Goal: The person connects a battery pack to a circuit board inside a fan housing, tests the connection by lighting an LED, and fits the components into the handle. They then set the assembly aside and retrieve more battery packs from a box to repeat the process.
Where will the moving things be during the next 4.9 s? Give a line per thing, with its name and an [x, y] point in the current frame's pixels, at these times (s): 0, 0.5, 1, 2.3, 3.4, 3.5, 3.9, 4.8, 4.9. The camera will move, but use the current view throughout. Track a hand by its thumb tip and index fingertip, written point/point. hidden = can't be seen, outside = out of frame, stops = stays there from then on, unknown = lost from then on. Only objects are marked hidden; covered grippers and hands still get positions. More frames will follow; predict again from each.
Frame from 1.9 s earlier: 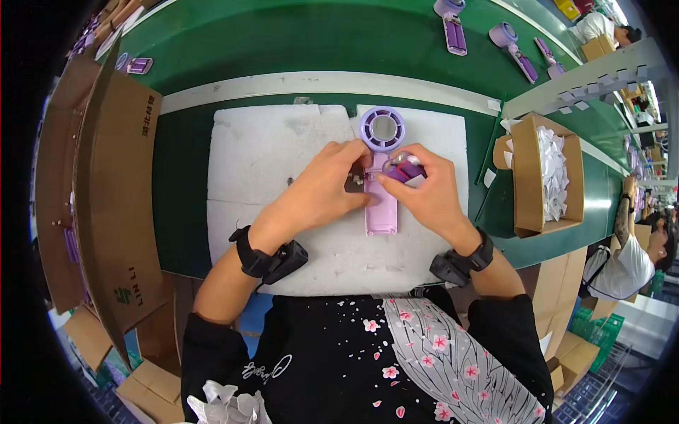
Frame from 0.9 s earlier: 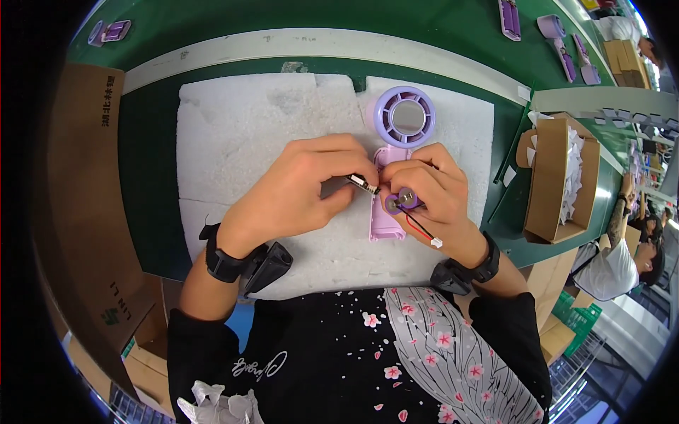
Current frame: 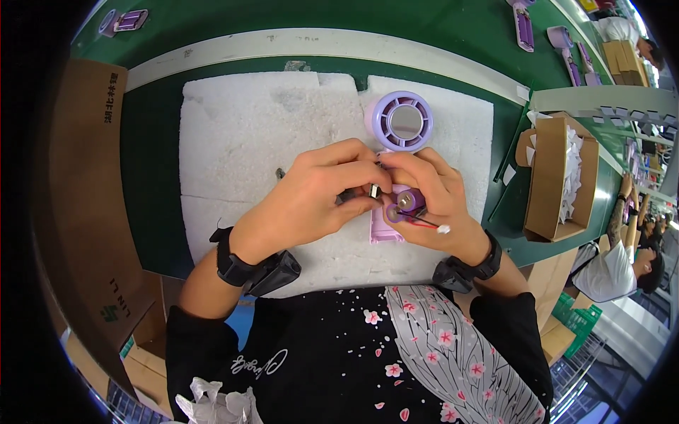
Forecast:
small green circuit board: [375, 191] [358, 180] [353, 177] [363, 174] [375, 166] [379, 166] [386, 171] [391, 174] [391, 173]
purple battery pack: [406, 204] [444, 188] [438, 185] [428, 202] [425, 207] [415, 213] [408, 208] [415, 205] [415, 205]
left hand: [365, 210]/[381, 191] [355, 199]/[364, 180] [351, 193]/[359, 178] [360, 196]/[375, 172] [359, 188]/[375, 163] [355, 187]/[381, 160] [360, 188]/[387, 160] [361, 188]/[378, 164] [359, 187]/[376, 165]
right hand: [387, 197]/[390, 159] [403, 200]/[419, 151] [406, 169]/[402, 161] [399, 190]/[398, 180] [393, 199]/[396, 187] [383, 207]/[392, 186] [381, 205]/[399, 176] [388, 184]/[397, 159] [388, 184]/[397, 159]

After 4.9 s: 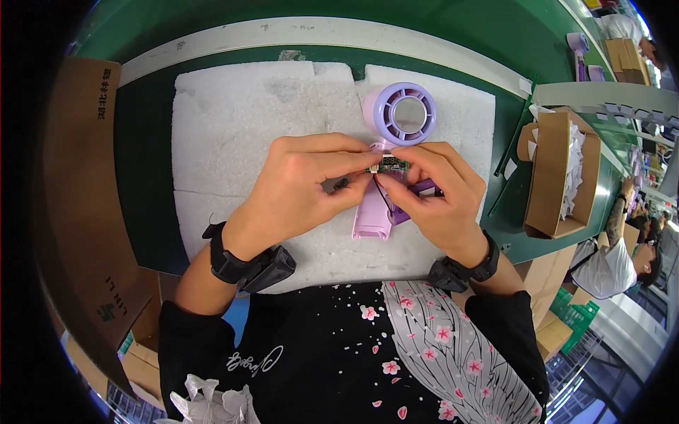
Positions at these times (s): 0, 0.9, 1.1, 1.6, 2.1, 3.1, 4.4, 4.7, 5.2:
purple and pink fan housing: [392, 153] [391, 154] [391, 155] [389, 156] [390, 155] [372, 137] [337, 122] [336, 126] [350, 130]
small green circuit board: [389, 165] [390, 170] [389, 171] [387, 169] [388, 169] [367, 155] [332, 138] [332, 140] [350, 144]
purple battery pack: [414, 198] [410, 208] [410, 208] [410, 208] [410, 208] [404, 190] [370, 175] [381, 178] [396, 180]
white adhesive backing paper: hidden hidden hidden hidden hidden [416, 190] [377, 172] [387, 175] hidden
left hand: [355, 179]/[373, 157] [353, 183]/[378, 163] [355, 185]/[386, 154] [353, 180]/[388, 152] [352, 172]/[383, 160] [345, 168]/[371, 145] [314, 154]/[334, 127] [315, 154]/[336, 128] [334, 160]/[357, 134]
right hand: [385, 177]/[395, 151] [390, 178]/[402, 163] [390, 182]/[402, 168] [392, 179]/[400, 165] [392, 172]/[407, 168] [412, 211]/[418, 199] [381, 197]/[386, 189] [397, 188]/[403, 184] [427, 200]/[440, 158]

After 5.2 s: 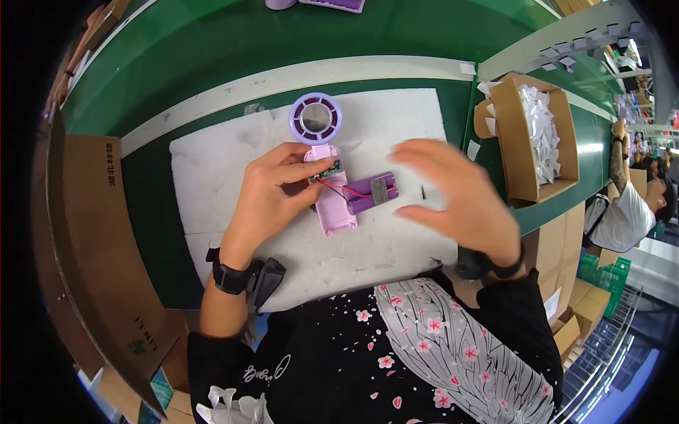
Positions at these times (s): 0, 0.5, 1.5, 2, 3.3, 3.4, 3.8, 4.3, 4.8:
purple and pink fan housing: [321, 158] [304, 156] [300, 154] [301, 150] [297, 150] [295, 150] [297, 157] [300, 153] [323, 181]
small green circuit board: [328, 171] [310, 168] [309, 161] [311, 159] [304, 159] [302, 159] [303, 167] [305, 164] [324, 197]
purple battery pack: [371, 192] [376, 219] [355, 218] [347, 210] [341, 202] [341, 202] [339, 202] [329, 198] [345, 223]
left hand: [318, 187]/[331, 161] [321, 188]/[334, 159] [326, 182]/[338, 156] [324, 187]/[338, 161] [323, 188]/[340, 160] [324, 189]/[340, 159] [327, 191]/[343, 158] [341, 205]/[345, 156] [359, 204]/[362, 161]
right hand: [406, 204]/[405, 162] [381, 228]/[357, 188] [372, 247]/[349, 192] [366, 242]/[352, 201] [365, 237]/[371, 218] [364, 235]/[373, 218] [364, 235]/[377, 217] [352, 222]/[357, 175] [358, 184]/[364, 178]

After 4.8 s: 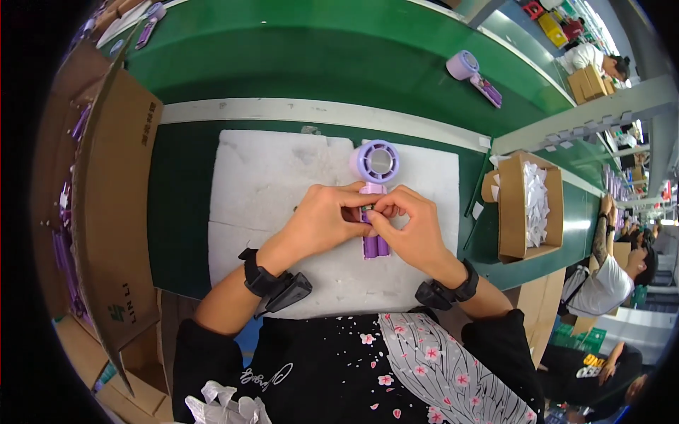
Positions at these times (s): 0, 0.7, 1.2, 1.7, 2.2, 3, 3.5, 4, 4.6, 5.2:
purple and pink fan housing: [375, 194] [378, 195] [433, 66] stops
small green circuit board: [372, 207] [375, 204] [430, 67] stops
purple battery pack: [376, 235] [377, 239] [427, 86] stops
left hand: [371, 233]/[382, 196] [390, 216]/[400, 177] [365, 164]/[359, 126] unknown
right hand: [374, 215]/[381, 210] [395, 243]/[398, 206] [376, 177]/[374, 164] [361, 172]/[363, 168] [362, 184]/[364, 180] [372, 188]/[373, 184] unknown

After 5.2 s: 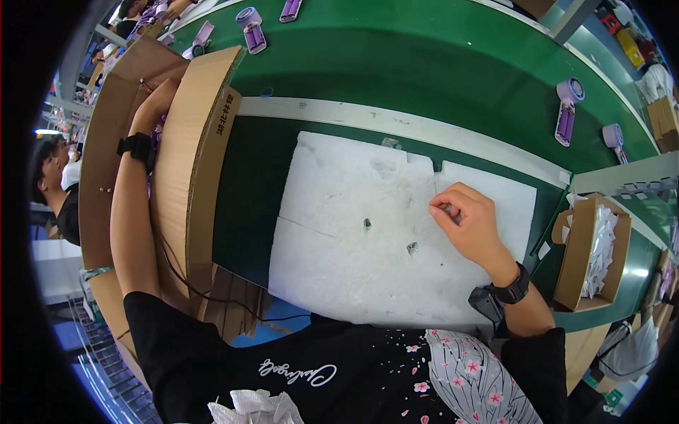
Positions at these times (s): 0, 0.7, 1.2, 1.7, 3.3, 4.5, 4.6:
bunch of purple battery packs: hidden [166, 86] [159, 89] [133, 102] [312, 191] [294, 183] [294, 183]
left hand: [194, 91]/[190, 86] [179, 89]/[174, 95] [168, 83]/[171, 87] [117, 94]/[126, 92] [296, 188]/[290, 154] [176, 90]/[164, 80] [180, 94]/[168, 81]

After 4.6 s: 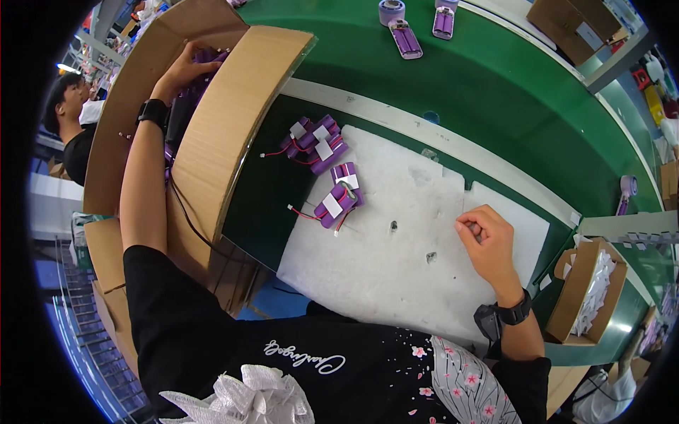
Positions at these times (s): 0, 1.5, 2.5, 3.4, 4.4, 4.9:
left hand: [216, 58]/[206, 43] [210, 75]/[203, 51] [208, 75]/[210, 54] [207, 75]/[212, 57] [208, 75]/[212, 65] [210, 67]/[209, 58]

